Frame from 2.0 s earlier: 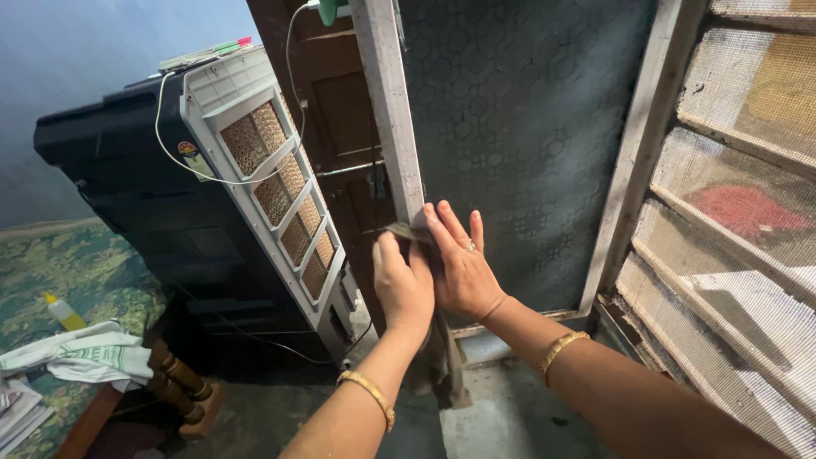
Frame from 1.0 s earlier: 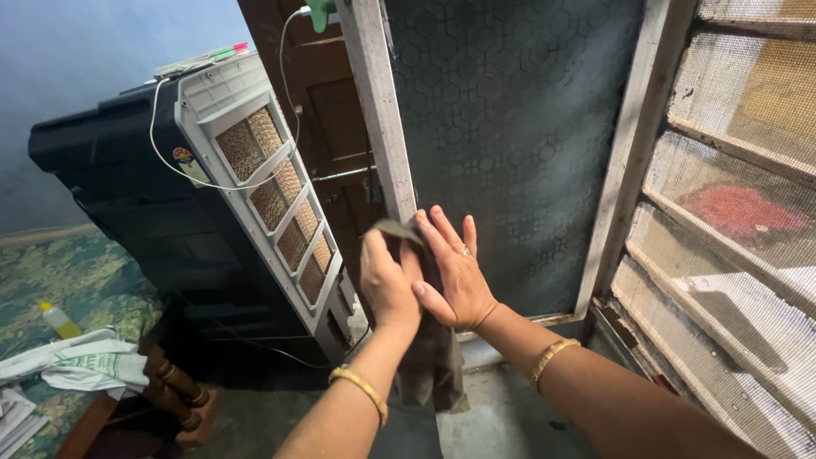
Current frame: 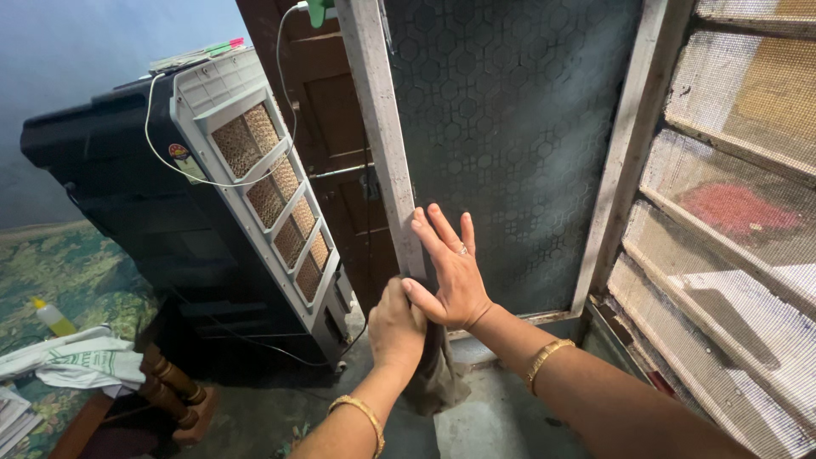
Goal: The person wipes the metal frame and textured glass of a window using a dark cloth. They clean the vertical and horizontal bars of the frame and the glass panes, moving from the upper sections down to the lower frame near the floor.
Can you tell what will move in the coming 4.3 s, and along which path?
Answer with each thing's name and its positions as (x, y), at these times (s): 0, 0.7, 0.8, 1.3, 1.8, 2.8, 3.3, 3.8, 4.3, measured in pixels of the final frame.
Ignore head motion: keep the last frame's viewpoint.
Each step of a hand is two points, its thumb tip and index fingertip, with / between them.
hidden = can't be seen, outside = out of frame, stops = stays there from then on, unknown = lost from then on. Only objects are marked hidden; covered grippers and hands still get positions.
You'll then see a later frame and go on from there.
dark olive cloth: (435, 357) (434, 346) (433, 342) (420, 303) (443, 319) (449, 320) (451, 308) (444, 347) (441, 321)
left hand: (419, 291)/(406, 288) (409, 247)/(397, 245) (406, 230)/(391, 227) (420, 174)/(399, 152) (470, 221)/(459, 183) (485, 246)/(491, 218) (459, 220)/(441, 185) (447, 283)/(440, 258) (430, 246)/(410, 213)
right hand: (407, 283)/(419, 220) (409, 285)/(419, 223) (411, 280)/(425, 217) (439, 231)/(458, 177) (500, 174)/(504, 124) (492, 174)/(503, 124) (485, 180)/(502, 128) (478, 180)/(497, 126) (476, 185)/(495, 129)

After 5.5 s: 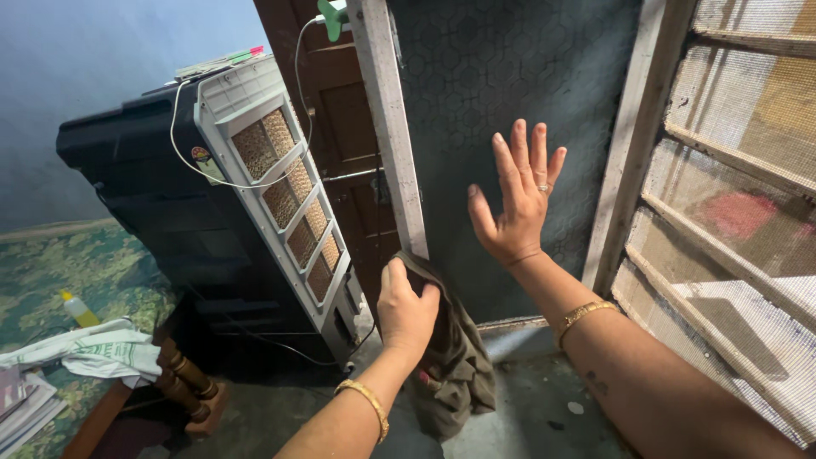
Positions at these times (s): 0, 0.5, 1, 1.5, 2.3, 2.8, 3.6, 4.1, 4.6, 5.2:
dark olive cloth: (449, 351) (441, 321) (435, 317) (442, 351) (435, 286) (436, 324) (438, 314) (435, 303) (435, 335) (433, 301)
left hand: (430, 280)/(407, 263) (421, 222)/(394, 210) (422, 213)/(396, 197) (429, 276)/(406, 260) (415, 178)/(390, 161) (428, 243)/(405, 223) (419, 213)/(396, 201) (422, 213)/(398, 193) (424, 262)/(403, 244) (414, 195)/(393, 185)

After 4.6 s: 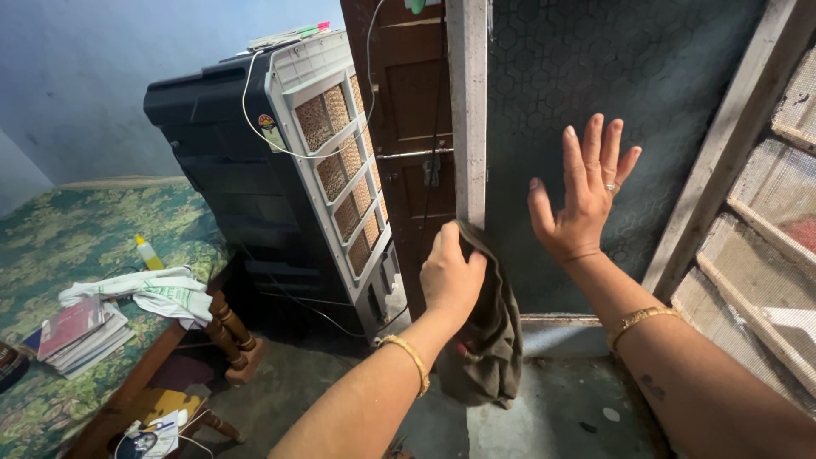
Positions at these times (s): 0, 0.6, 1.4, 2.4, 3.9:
dark olive cloth: (485, 325) (490, 290) (491, 331) (498, 380) (506, 393)
left hand: (479, 250)/(459, 229) (481, 178)/(459, 166) (485, 266)/(465, 248) (485, 329)/(468, 317) (500, 365)/(507, 344)
right hand: (538, 183)/(568, 130) (540, 180)/(570, 129) (546, 181)/(576, 129) (545, 181)/(581, 127) (516, 340)/(515, 324)

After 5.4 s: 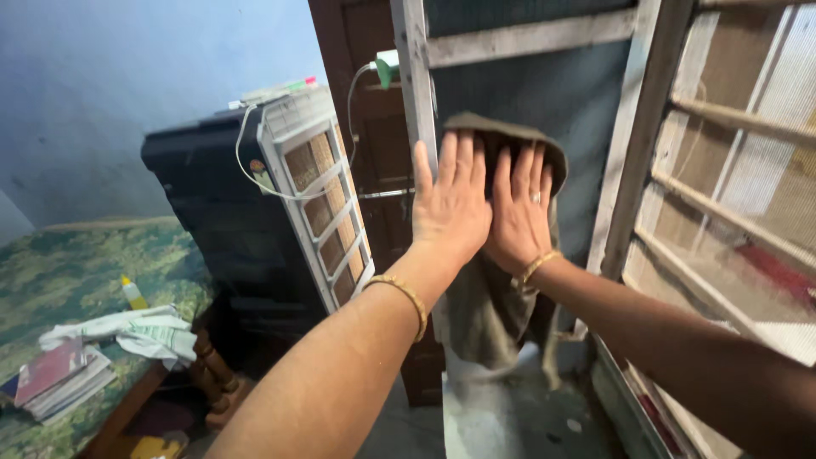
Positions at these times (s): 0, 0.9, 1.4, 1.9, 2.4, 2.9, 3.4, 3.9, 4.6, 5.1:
dark olive cloth: (491, 287) (471, 238) (466, 239) (477, 209) (480, 196) (464, 210) (461, 221) (472, 194) (461, 192) (468, 202)
metal-framed textured glass window shutter: (529, 115) (529, 115) (529, 115) (529, 115) (529, 115) (434, 88) (429, 84) (454, 41) (449, 69) (466, 75)
left hand: (486, 198)/(476, 144) (421, 114)/(397, 65) (417, 129)/(390, 81) (443, 111)/(406, 71) (463, 75)/(439, 53) (465, 83)/(440, 49) (459, 83)/(440, 58) (470, 67)/(450, 44) (468, 67)/(456, 47) (483, 72)/(474, 65)
right hand: (479, 204)/(511, 149) (428, 139)/(428, 73) (427, 142)/(422, 83) (446, 121)/(441, 72) (470, 104)/(474, 53) (460, 104)/(468, 56) (454, 97)/(464, 57) (473, 78)/(489, 32) (476, 85)/(494, 37) (504, 90)/(524, 45)

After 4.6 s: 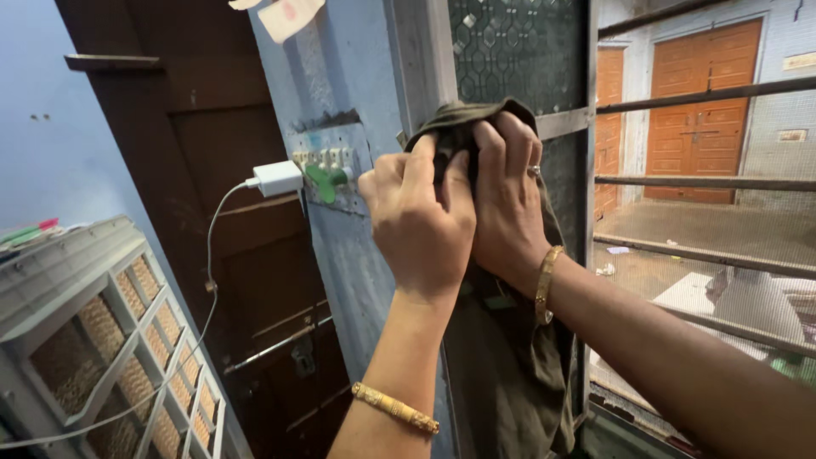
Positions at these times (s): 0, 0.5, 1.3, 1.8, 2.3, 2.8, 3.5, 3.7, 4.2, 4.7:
dark olive cloth: (500, 319) (523, 330) (776, 370) (806, 366) (770, 319) (674, 240) (674, 226) (683, 228) (687, 238) (672, 263)
metal-framed textured glass window shutter: (516, 159) (540, 164) (639, 153) (664, 164) (653, 155) (686, 135) (667, 133) stops
left hand: (458, 159)/(434, 136) (495, 161)/(478, 154) outside/(804, 159) outside (733, 129)/(716, 121) (642, 94)/(650, 74) (685, 119)/(677, 96) (691, 123)/(683, 98) (700, 135)/(699, 102) (686, 190)/(685, 155)
right hand: (446, 179)/(479, 120) (494, 179)/(519, 127) (776, 178)/(799, 165) outside (723, 149)/(760, 101) (684, 159)/(703, 110) (690, 161)/(701, 100) (695, 163)/(709, 104) (710, 168)/(729, 110) (699, 214)/(715, 165)

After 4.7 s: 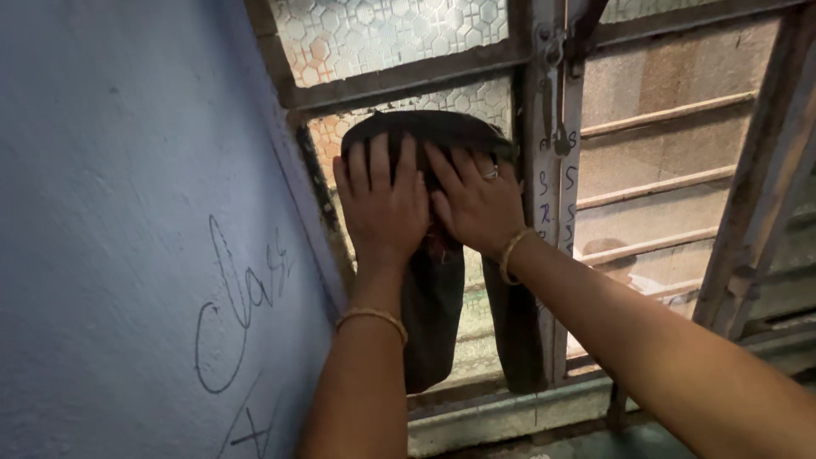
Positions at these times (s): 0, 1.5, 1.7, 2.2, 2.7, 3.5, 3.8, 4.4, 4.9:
dark olive cloth: (437, 252) (456, 311) (465, 306) (462, 266) (448, 284) (459, 318) (451, 279) (421, 267) (446, 334)
metal-framed textured glass window shutter: (414, 128) (414, 128) (414, 128) (428, 146) (429, 150) (441, 151) (446, 146) (452, 153) (456, 154)
left hand: (418, 174)/(406, 139) (429, 236)/(409, 209) (430, 233)/(403, 210) (447, 159)/(388, 167) (478, 182)/(430, 168) (462, 237)/(421, 238) (488, 193)/(447, 174) (416, 167)/(366, 157) (407, 245)/(364, 250)
right hand: (435, 195)/(431, 144) (442, 260)/(432, 214) (463, 257)/(450, 240) (456, 80)/(437, 48) (444, 94)/(445, 89) (456, 88)/(455, 91) (466, 90)/(459, 91) (472, 94)/(458, 98) (468, 98)/(458, 99)

